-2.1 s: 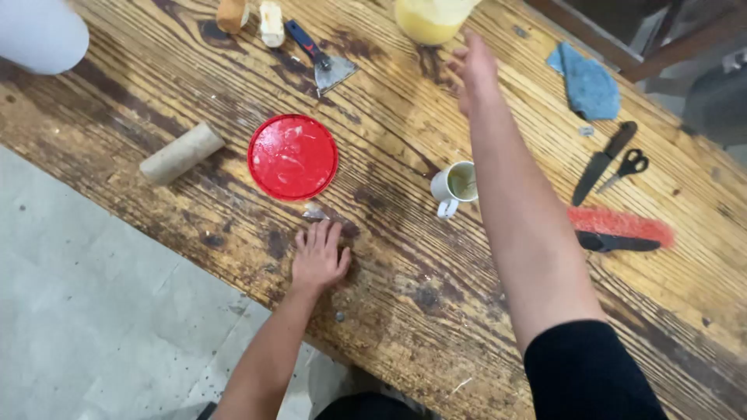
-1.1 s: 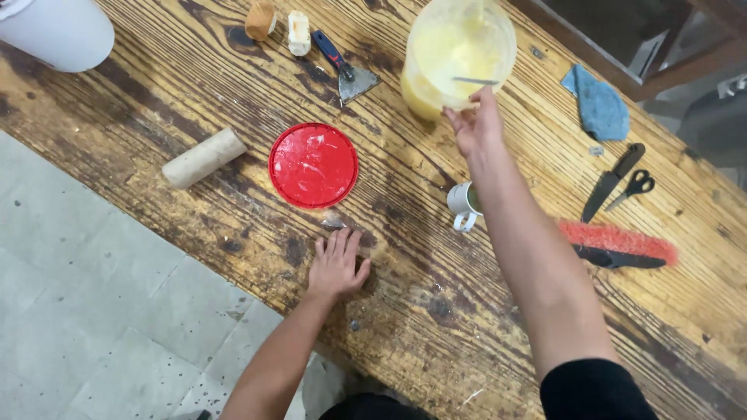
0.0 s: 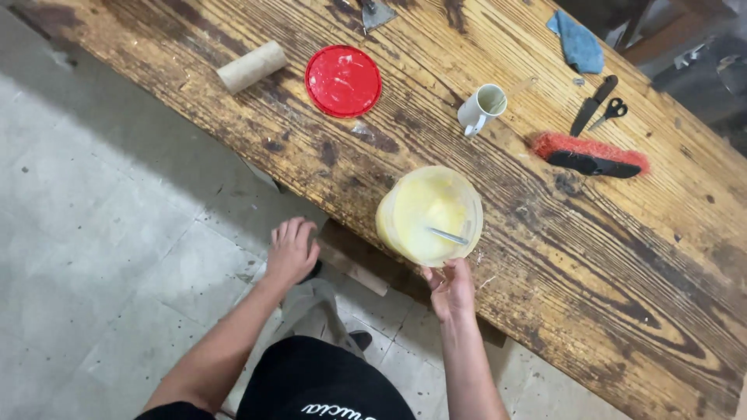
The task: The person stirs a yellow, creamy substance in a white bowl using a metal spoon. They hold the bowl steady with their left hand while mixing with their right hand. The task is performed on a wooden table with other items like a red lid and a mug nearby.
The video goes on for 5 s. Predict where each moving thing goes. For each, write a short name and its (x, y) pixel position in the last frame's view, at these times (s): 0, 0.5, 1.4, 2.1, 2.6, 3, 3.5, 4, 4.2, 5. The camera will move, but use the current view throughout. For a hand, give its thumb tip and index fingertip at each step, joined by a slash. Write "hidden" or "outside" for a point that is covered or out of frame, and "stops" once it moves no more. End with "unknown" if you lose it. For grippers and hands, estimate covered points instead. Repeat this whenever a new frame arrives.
translucent plastic tub of yellow cream: (431, 216) (369, 172) (342, 142) (332, 124) (333, 123) (335, 120) (330, 107) stops
metal spoon: (447, 236) (447, 236) (447, 236) (349, 186) (364, 179) (339, 163) (361, 208) (372, 179) (363, 158) (376, 184)
round red lid: (343, 81) (343, 68) (340, 26) stops
left hand: (314, 244)/(313, 229) (321, 116)/(332, 92) (284, 113)/(292, 101) (282, 108)/(292, 96) (313, 90)/(319, 87) (311, 80)/(320, 83) (299, 61)/(308, 66) (308, 70)/(313, 71) stops
right hand: (445, 259)/(448, 253) (373, 212)/(382, 209) (339, 174)/(349, 176) (339, 146)/(349, 150) (356, 134)/(355, 142) (326, 117)/(333, 129) (356, 163)/(356, 175) (365, 143)/(363, 149) (354, 119)/(355, 133) (364, 143)/(363, 149)

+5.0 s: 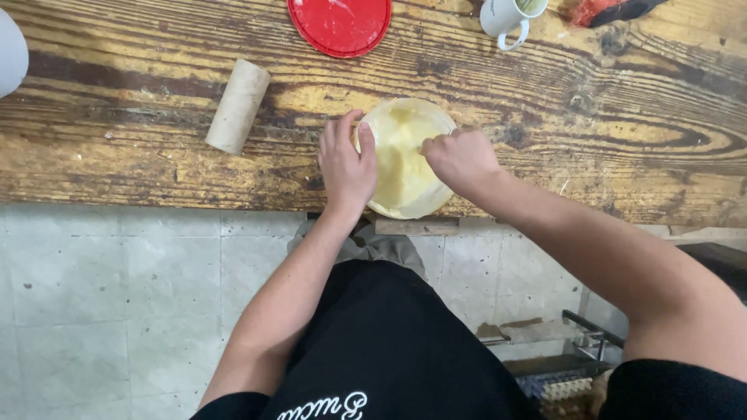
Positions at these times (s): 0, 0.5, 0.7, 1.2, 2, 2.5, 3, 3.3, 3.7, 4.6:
metal spoon: (421, 152) (405, 170) (390, 171) (388, 169) (404, 177) (393, 176) (392, 161) (397, 185) (413, 140) (397, 149)
right hand: (438, 154)/(438, 159) (406, 166)/(428, 175) (394, 168)/(412, 176) (396, 165)/(406, 174) (408, 171)/(421, 179) (399, 172)/(410, 181) (400, 156)/(411, 167) (400, 173)/(416, 180) (420, 142)/(432, 150) (417, 152)/(421, 160)

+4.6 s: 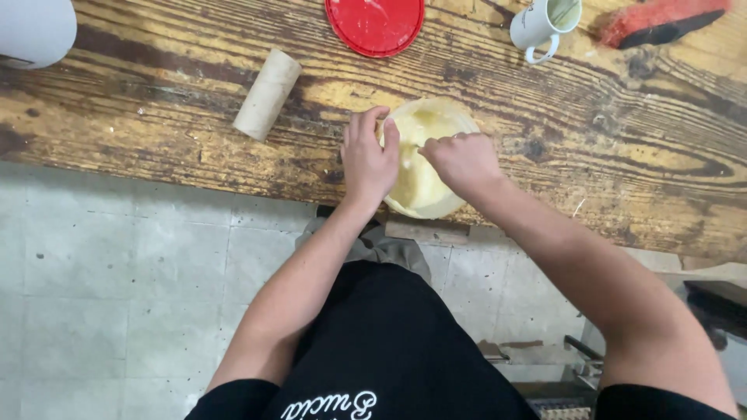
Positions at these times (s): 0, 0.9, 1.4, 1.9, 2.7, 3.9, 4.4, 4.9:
metal spoon: (419, 148) (427, 161) (423, 147) (408, 150) (416, 148) (402, 155) (410, 137) (405, 177)
right hand: (439, 153)/(442, 161) (442, 162)/(450, 167) (429, 150)/(443, 157) (412, 150)/(421, 160) (423, 150)/(432, 160) (406, 158)/(412, 162) (428, 139)/(432, 148) (409, 177)/(423, 184)

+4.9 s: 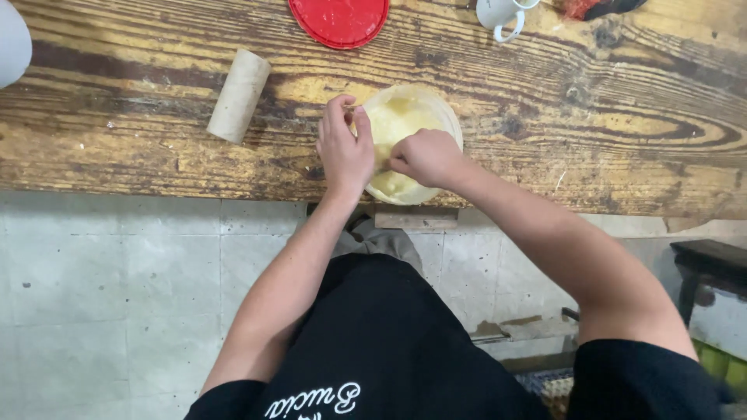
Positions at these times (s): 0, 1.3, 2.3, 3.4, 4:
metal spoon: (388, 166) (396, 124) (406, 169) (391, 181) (385, 150)
left hand: (359, 109)/(353, 102) (348, 75)/(351, 79) (355, 77)/(335, 59) (352, 79)/(343, 65) (353, 78)/(339, 64)
right hand: (391, 165)/(405, 171) (420, 131)/(417, 144) (404, 168)/(436, 169) (398, 182)/(430, 174) (388, 147)/(395, 152)

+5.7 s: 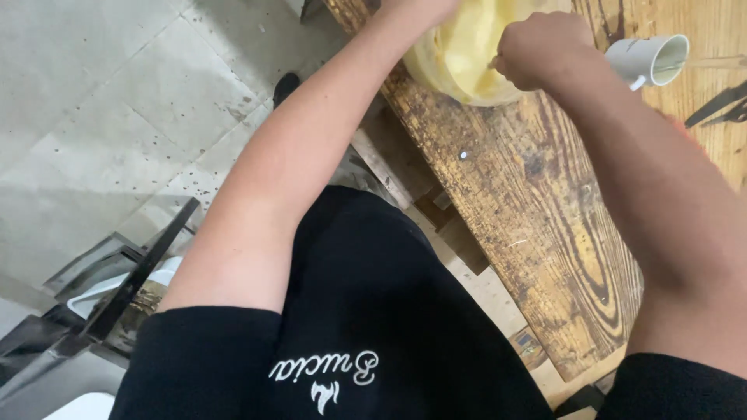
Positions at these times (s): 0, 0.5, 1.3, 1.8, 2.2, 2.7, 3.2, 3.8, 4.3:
translucent plastic tub of yellow cream: hidden hidden (482, 23) (499, 16) (507, 7) stops
metal spoon: (493, 65) (469, 67) (487, 10) (461, 15) (445, 17) (507, 30) (484, 2) outside (524, 13)
right hand: (493, 57)/(523, 78) (476, 57)/(495, 82) (488, 9)/(508, 32) (479, 17)/(477, 37) (466, 27)/(459, 54) (521, 33)/(515, 62) (507, 16)/(495, 43) (513, 11)/(496, 42) (518, 24)/(507, 55)

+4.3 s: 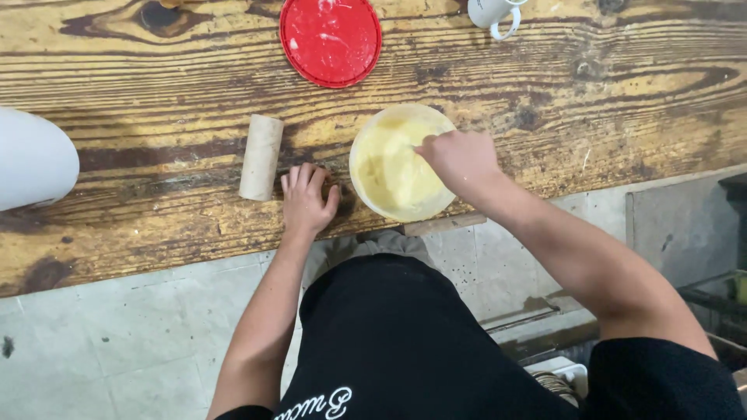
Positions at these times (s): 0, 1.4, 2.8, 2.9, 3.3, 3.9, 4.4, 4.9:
metal spoon: (414, 148) (414, 165) (410, 178) (408, 140) (405, 186) (413, 163) (409, 174) (402, 187)
right hand: (420, 160)/(433, 169) (425, 165)/(440, 174) (418, 168)/(435, 175) (417, 153)/(432, 165) (416, 173)/(430, 183) (425, 161)/(440, 172) (419, 167)/(437, 176) (416, 175)/(430, 184)

